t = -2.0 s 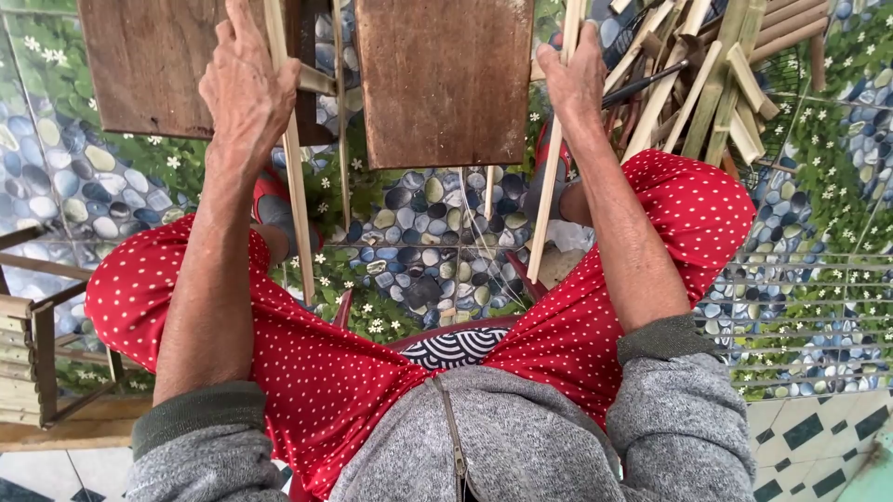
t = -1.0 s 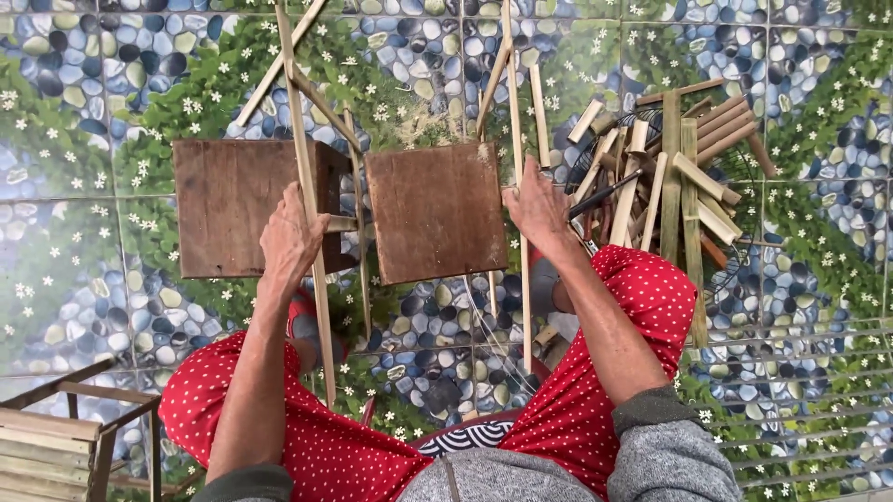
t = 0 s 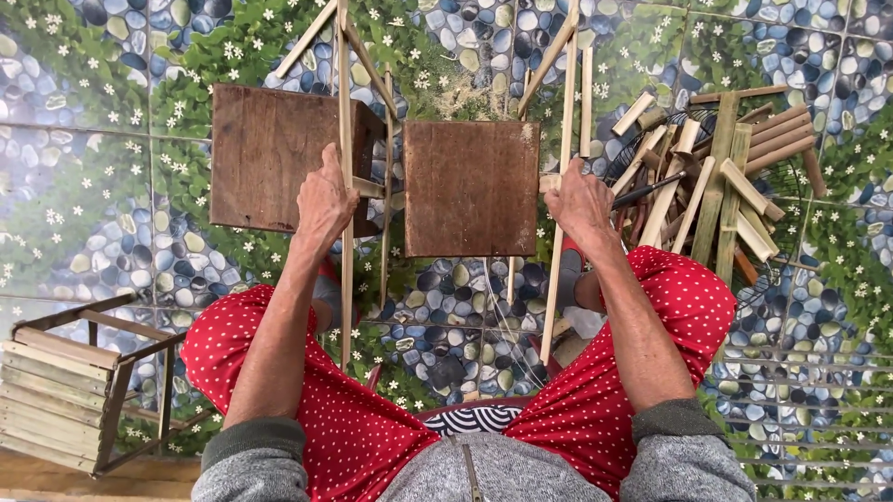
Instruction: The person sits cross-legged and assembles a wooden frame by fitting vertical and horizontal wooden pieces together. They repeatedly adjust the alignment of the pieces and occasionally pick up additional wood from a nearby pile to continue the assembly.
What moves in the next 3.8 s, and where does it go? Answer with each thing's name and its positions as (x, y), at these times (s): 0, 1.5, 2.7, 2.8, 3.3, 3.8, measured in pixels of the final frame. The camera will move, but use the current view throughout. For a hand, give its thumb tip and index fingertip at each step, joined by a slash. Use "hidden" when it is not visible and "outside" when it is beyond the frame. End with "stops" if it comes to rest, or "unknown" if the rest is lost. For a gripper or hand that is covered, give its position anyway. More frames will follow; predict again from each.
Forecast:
left hand: (352, 194)/(334, 152) (352, 156)/(320, 115) (434, 266)/(442, 244) stops
right hand: (549, 195)/(568, 178) (548, 164)/(593, 122) (467, 263)/(474, 236) (468, 262)/(474, 234) (461, 268)/(468, 228) (461, 269)/(468, 227)

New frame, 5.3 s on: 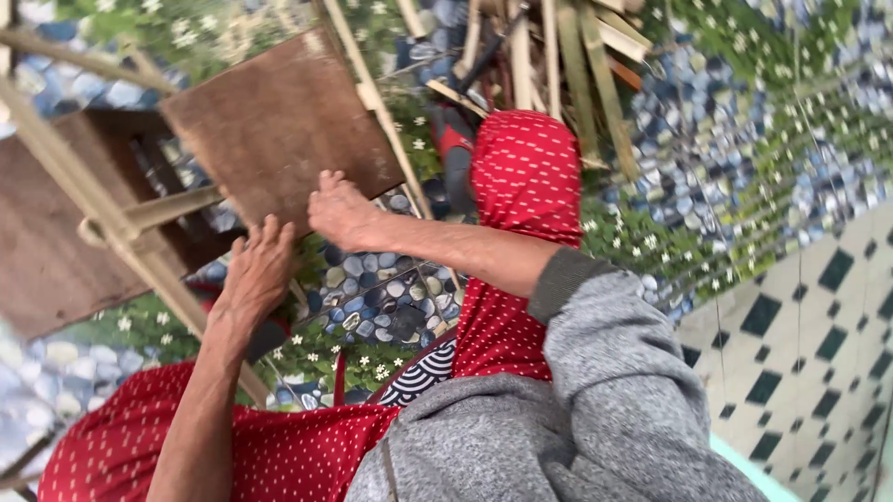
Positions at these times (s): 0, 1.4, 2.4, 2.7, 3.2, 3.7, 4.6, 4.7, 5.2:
left hand: (295, 268)/(288, 225) (302, 260)/(287, 224) (304, 260)/(289, 221) (305, 261)/(288, 221) (305, 256)/(291, 220) (294, 240)/(287, 216) stops
right hand: (333, 224)/(321, 199) (329, 230)/(323, 217) (330, 230)/(318, 206) (331, 230)/(318, 204) (335, 222)/(322, 199) (338, 214)/(315, 187) stops

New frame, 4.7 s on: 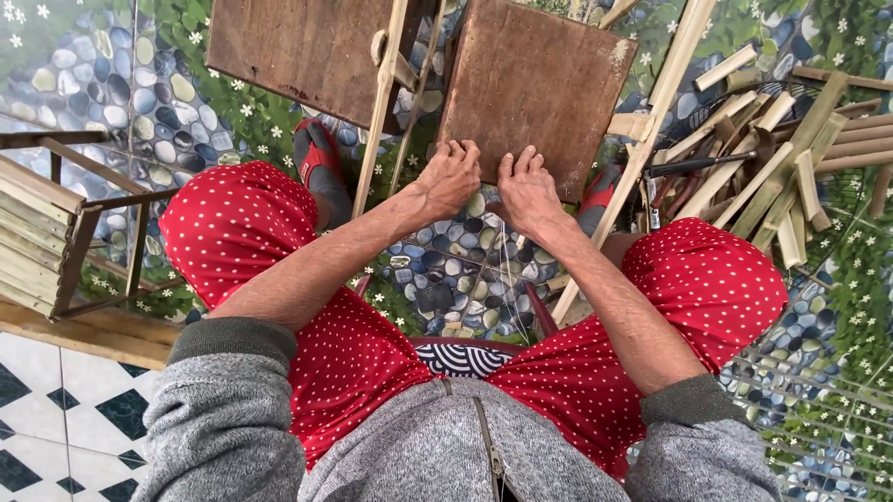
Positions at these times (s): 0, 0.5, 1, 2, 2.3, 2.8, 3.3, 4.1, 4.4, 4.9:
left hand: (466, 182)/(473, 160) (464, 181)/(472, 160) (459, 183)/(471, 159) (468, 182)/(473, 159) (469, 183)/(474, 159) (471, 183)/(474, 159) (466, 185)/(472, 160) (544, 129)/(546, 96) (536, 109)/(547, 80) (551, 116)/(560, 86)
right hand: (488, 209)/(510, 158) (487, 211)/(511, 157) (487, 210)/(510, 155) (489, 210)/(511, 157) (490, 211)/(511, 156) (490, 209)/(511, 155) (492, 208)/(510, 155) (529, 188)/(535, 177) outside (695, 296)/(716, 304)

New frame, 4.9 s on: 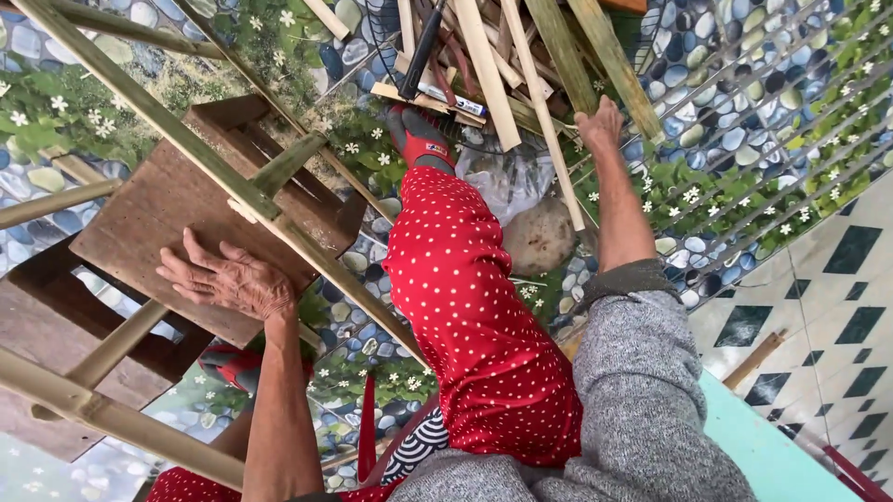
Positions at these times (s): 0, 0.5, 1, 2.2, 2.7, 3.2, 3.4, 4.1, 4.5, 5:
wide green bamboo slat with pale inside: (560, 49) (540, 68) (536, 66) hidden hidden hidden hidden (484, 72) (442, 112) (235, 130)
long pale split bamboo slat: hidden hidden hidden hidden hidden (743, 19) (563, 34) stops
right hand: (579, 117)/(608, 95) (543, 130)/(564, 117) (542, 104)/(556, 92) unknown

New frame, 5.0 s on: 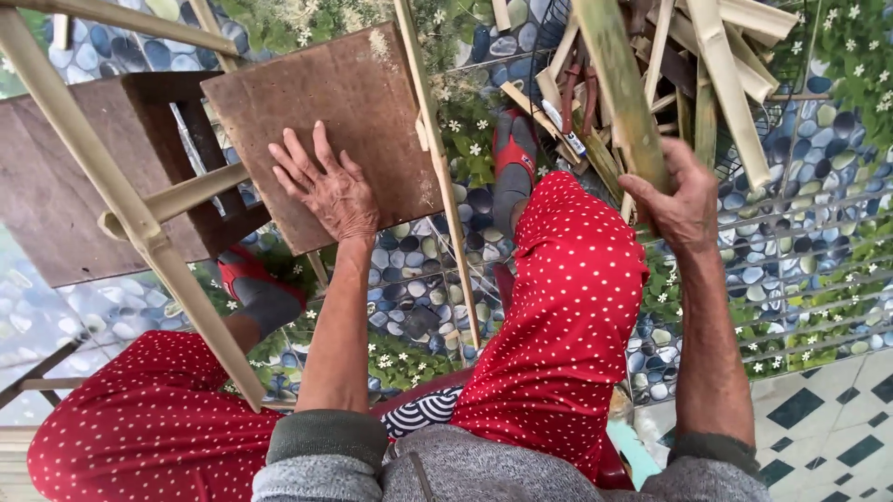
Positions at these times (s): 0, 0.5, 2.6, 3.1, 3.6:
wide green bamboo slat with pale inside: (617, 77) (261, 101) hidden (471, 96) hidden
left hand: (344, 150)/(316, 122) (340, 155)/(316, 126) (118, 357)/(97, 343) (103, 304)/(89, 299) (144, 265)/(153, 283)
right hand: (616, 180)/(639, 144) (373, 257)/(376, 171) unknown

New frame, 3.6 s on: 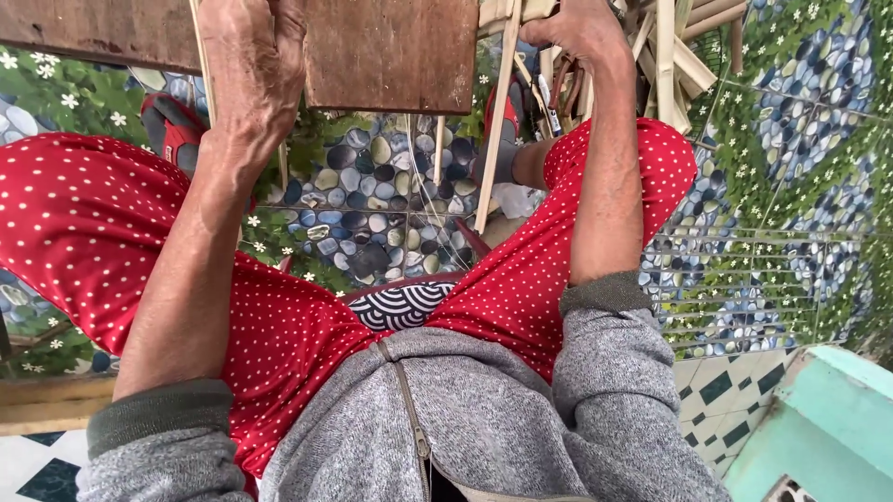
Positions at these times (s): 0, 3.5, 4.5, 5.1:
left hand: outside/(273, 4) outside (345, 20)/(361, 7) (333, 11)/outside
right hand: (522, 35)/outside outside/(525, 32) outside outside

